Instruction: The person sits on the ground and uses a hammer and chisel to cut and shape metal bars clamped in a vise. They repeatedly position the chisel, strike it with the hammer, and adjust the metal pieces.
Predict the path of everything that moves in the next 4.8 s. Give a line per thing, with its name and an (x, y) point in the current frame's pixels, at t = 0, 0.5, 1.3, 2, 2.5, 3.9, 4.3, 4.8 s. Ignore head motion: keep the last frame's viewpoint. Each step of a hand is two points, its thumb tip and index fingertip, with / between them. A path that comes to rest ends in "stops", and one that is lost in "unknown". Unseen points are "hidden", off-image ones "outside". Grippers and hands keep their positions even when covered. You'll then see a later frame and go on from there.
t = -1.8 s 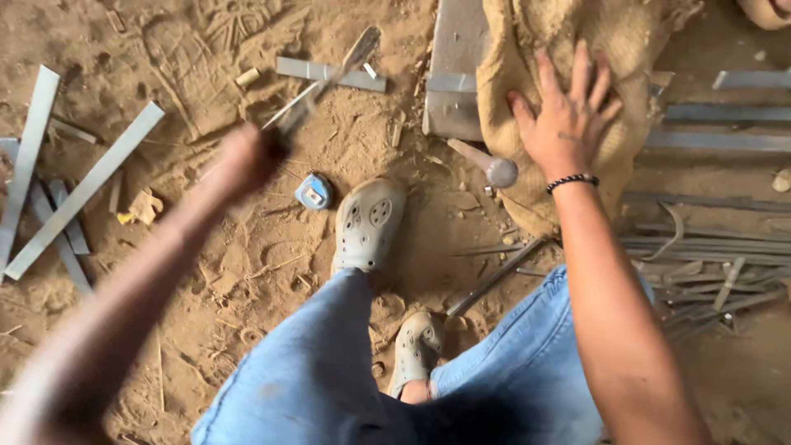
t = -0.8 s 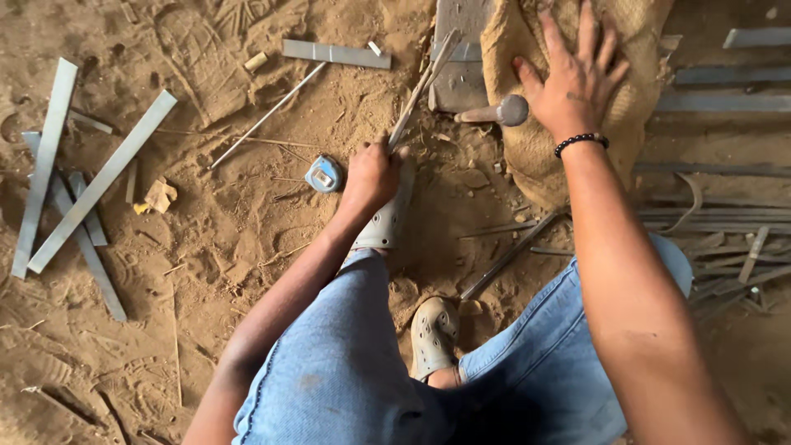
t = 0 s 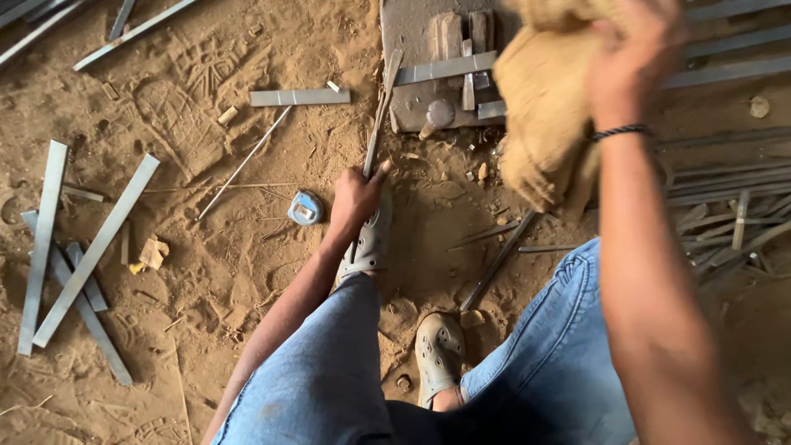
long metal tongs: (374, 138) (383, 133) (379, 127) (380, 127) (367, 146) (364, 144) (365, 147) (364, 151)
burlap sack: (562, 87) (596, 86) (600, 113) stops
long-handled metal chisel: (507, 250) (507, 250) (517, 238) (585, 220) (499, 198) (494, 186) stops
short flat metal strip: (445, 68) (454, 68) (447, 68) (451, 67) (423, 84) (429, 72) stops
left hand: (389, 165)/(368, 192) (390, 164)/(371, 181) (392, 154)/(371, 172) (387, 157)/(370, 168) (372, 175)/(361, 181) (368, 182)/(356, 188) (371, 183)/(357, 191) (379, 185)/(361, 197)
right hand: (597, 31)/(618, 4) (569, 166)/(588, 164) (520, 213)/(520, 228) (560, 248)/(542, 256) (494, 212)/(483, 217) (485, 207)/(481, 217) stops

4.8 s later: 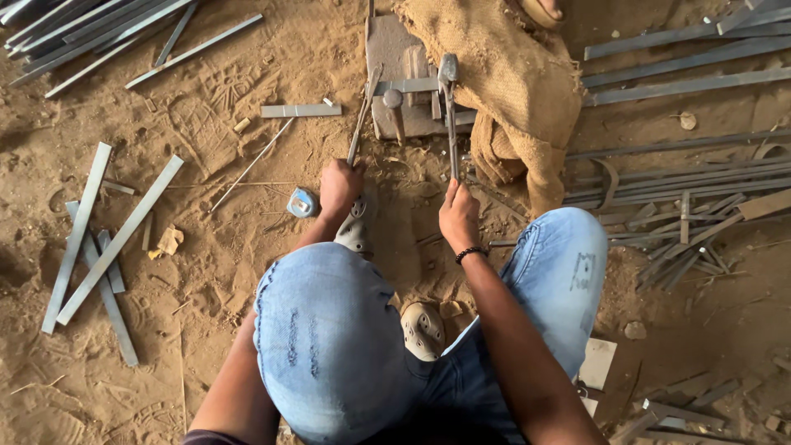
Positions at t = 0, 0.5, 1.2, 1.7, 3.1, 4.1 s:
long-handled metal chisel: (452, 142) (452, 142) (453, 145) (452, 141) (466, 112) (458, 139)
right hand: (452, 180)/(452, 194) (452, 179)/(452, 195) (453, 180)/(452, 194) (455, 179)/(453, 190) (468, 157)/(466, 174) (458, 182)/(459, 194)

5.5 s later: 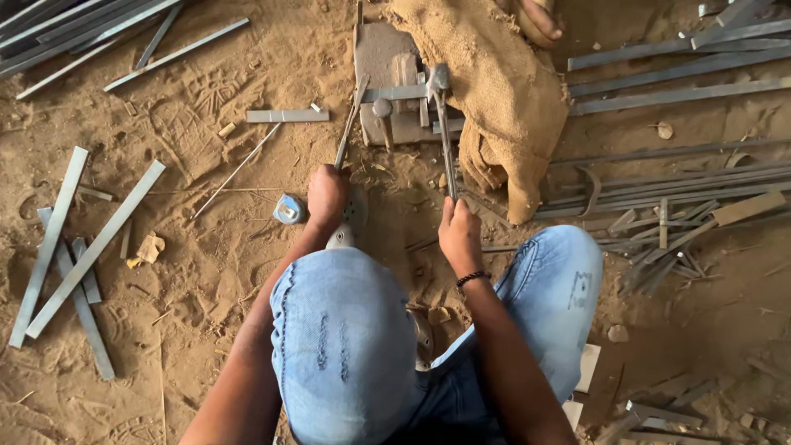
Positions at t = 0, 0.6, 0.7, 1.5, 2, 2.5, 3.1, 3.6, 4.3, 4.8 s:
long metal tongs: (344, 142) (343, 146) (347, 152) (345, 142) (341, 147) (340, 122) (321, 98) (330, 92) (335, 129) (341, 128)
long-handled metal chisel: (447, 157) (454, 147) (458, 158) (445, 162) (451, 159) (432, 70) (432, 70) (432, 70) (497, 75) (471, 80)
short flat metal strip: (398, 93) (399, 97) (401, 103) (398, 94) (372, 99) (386, 53) (413, 55) (423, 82) (418, 90) (417, 82)
left hand: (349, 170)/(338, 178) (350, 176)/(339, 184) (350, 176)/(340, 185) (350, 172)/(340, 181) (348, 170)/(337, 182) (351, 139)/(344, 163) (315, 114)/(311, 111) (335, 107)/(310, 101) (336, 133)/(323, 136) (340, 137)/(324, 142)
right hand: (449, 200)/(453, 213) (453, 193)/(453, 207) (453, 191)/(455, 203) (444, 205)/(450, 217) (450, 199)/(452, 211) (413, 75)/(401, 73) (417, 46)/(415, 62) (440, 80)/(440, 103) (474, 140)/(472, 155) (462, 150)/(448, 175)

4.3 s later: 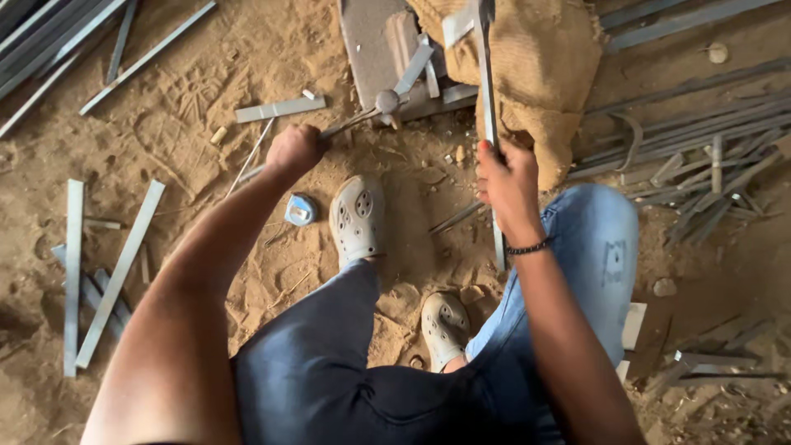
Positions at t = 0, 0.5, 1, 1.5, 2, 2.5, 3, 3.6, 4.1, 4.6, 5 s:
long metal tongs: (329, 132) (335, 132) (333, 132) (333, 133) (329, 135) (327, 132) (325, 132) (328, 130) (327, 130) (315, 122) (301, 86)
long-handled metal chisel: (489, 121) (462, 110) (457, 117) (453, 118) (451, 124) (449, 123) (449, 127) (448, 129) (461, 124) (454, 130) (442, 102)
short flat metal strip: (413, 70) (410, 62) (413, 65) (414, 66) (413, 68) (412, 66) (411, 67) (407, 63) (403, 62) (391, 61) (327, 21)
left hand: (331, 138)/(318, 142) (335, 144)/(320, 149) (339, 143)/(319, 148) (338, 143)/(320, 148) (328, 138)/(314, 145) (322, 136)/(310, 144) (317, 137)/(310, 144) (318, 138)/(312, 142) (321, 139)/(313, 146) (307, 135)/(300, 139) (302, 128)/(297, 139)
right hand: (480, 145)/(480, 161) (469, 151)/(457, 178) (463, 152)/(455, 180) (460, 152)/(453, 182) (461, 156)/(454, 185) (458, 156)/(455, 190) (456, 157)/(457, 185) (455, 155)/(457, 182) (463, 143)/(462, 175) (464, 156)/(460, 187) (445, 108)/(444, 118)

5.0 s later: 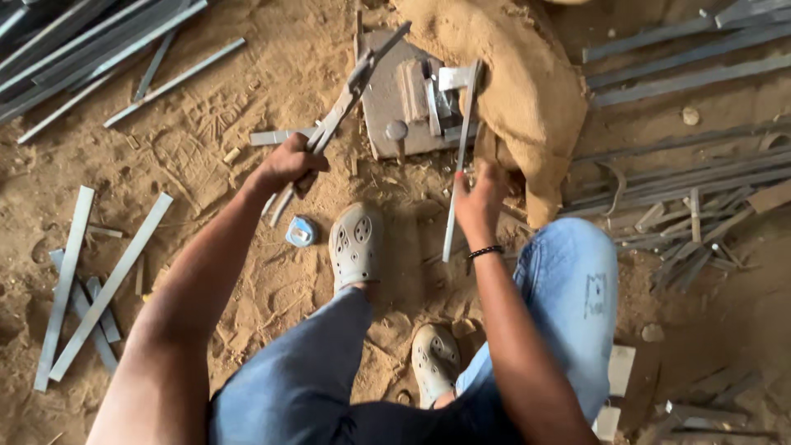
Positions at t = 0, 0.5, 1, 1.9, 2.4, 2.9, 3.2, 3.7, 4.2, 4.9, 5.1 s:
long metal tongs: (329, 124) (364, 122) (344, 107) (346, 153) stops
long-handled metal chisel: (462, 155) (437, 155) (437, 155) (470, 164) (484, 133) (485, 151) (480, 151) (483, 159) (464, 157) (459, 163) (459, 162)
short flat metal strip: (362, 69) (411, 45) (439, 69) (429, 114) (429, 110) stops
left hand: (324, 161)/(317, 171) (361, 161)/(359, 148) (340, 127)/(335, 122) (351, 155)/(335, 163) (351, 158)/(335, 162) (352, 155)/(335, 156) (349, 154)/(332, 152) (343, 152)/(332, 160) (349, 159)/(335, 163) (346, 152)/(329, 159) (348, 155)/(334, 156)
right hand: (462, 159)/(459, 167) (449, 26)/(440, 30) (460, 41)/(457, 48) (457, 189)/(456, 206) (476, 158)/(483, 174) (475, 180)/(481, 200) (473, 179)/(485, 193) (484, 197)/(470, 209) (460, 200)/(459, 218) stops

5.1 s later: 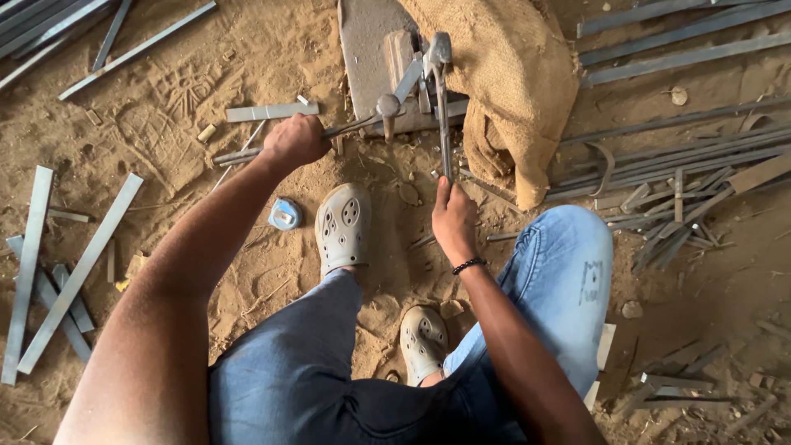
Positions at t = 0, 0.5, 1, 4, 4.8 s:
long metal tongs: (326, 132) (325, 132) (324, 131) (282, 51) (251, 67)
long-handled metal chisel: (445, 140) (443, 143) (454, 140) (431, 83) (432, 88)
short flat metal strip: (408, 80) (408, 80) (406, 85) (333, 71) (334, 82)
left hand: (327, 137)/(312, 138) (325, 138)/(310, 138) (321, 136)/(309, 138) (264, 65)/(265, 68) (237, 60)/(239, 69)
right hand: (442, 181)/(443, 200) (442, 181)/(444, 198) (452, 171)/(452, 193) (451, 107)/(473, 110) (452, 112)/(475, 115)

